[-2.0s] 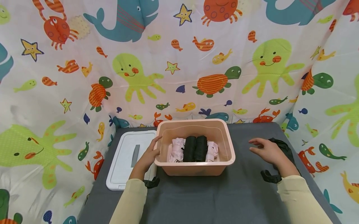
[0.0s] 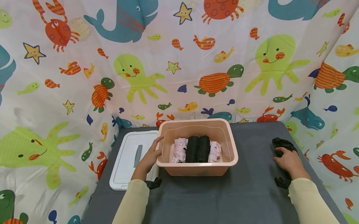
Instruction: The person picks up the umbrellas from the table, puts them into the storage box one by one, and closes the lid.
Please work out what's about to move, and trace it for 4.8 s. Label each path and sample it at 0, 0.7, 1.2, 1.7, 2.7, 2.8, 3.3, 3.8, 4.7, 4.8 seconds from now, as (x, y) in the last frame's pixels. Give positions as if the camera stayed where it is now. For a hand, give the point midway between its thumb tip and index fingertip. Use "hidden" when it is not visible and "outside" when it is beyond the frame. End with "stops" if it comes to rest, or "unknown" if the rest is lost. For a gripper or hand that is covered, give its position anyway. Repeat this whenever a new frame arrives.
black folded umbrella: (289, 159) (288, 161) hidden hidden (275, 158) (272, 156) (263, 152) (256, 146) (234, 135) (231, 134)

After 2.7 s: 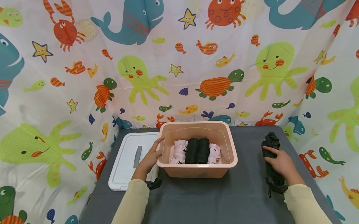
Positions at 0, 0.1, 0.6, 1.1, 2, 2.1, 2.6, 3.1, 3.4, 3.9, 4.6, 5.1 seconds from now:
black folded umbrella: (273, 161) (271, 159) (262, 154) (256, 149) (235, 138) (232, 136) (219, 134) (214, 137) (212, 139) (211, 143) (214, 148) (215, 149)
right hand: (264, 151) (262, 149) (253, 145) (246, 140) (227, 131) (224, 131) (212, 128) (205, 132) (203, 135) (203, 140) (210, 139) (211, 142)

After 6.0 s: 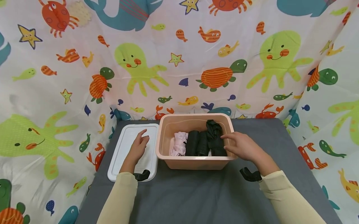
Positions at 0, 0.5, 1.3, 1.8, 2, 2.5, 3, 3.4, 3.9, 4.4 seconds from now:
white box lid with gray handle: (135, 151) (135, 151) (135, 151) (135, 150) (135, 151) (132, 153) (129, 151) (126, 148) (124, 146) (124, 142)
left hand: (150, 133) (143, 138) (139, 143) (139, 146) (139, 147) (136, 149) (132, 147) (128, 146) (126, 144) (126, 142)
right hand: (224, 142) (225, 150) (227, 159) stops

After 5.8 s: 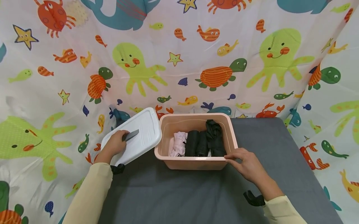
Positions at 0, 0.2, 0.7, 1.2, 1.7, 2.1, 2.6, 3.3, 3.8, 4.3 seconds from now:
white box lid with gray handle: (130, 138) (131, 137) (133, 138) (135, 137) (137, 137) (140, 136) (144, 135) (151, 133) (154, 133) (158, 133)
left hand: (130, 137) (131, 137) (134, 136) (136, 135) (139, 135) (142, 133) (146, 132) (154, 129) (158, 129) (161, 128)

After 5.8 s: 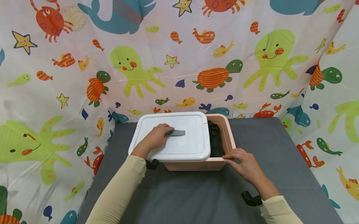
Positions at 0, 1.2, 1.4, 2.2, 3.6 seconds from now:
white box lid with gray handle: (171, 136) (180, 135) (182, 135) (189, 134) (195, 135)
left hand: (173, 131) (182, 131) (183, 131) (190, 130) (196, 132)
right hand: (225, 158) (228, 153) (229, 152) (230, 151) (233, 156)

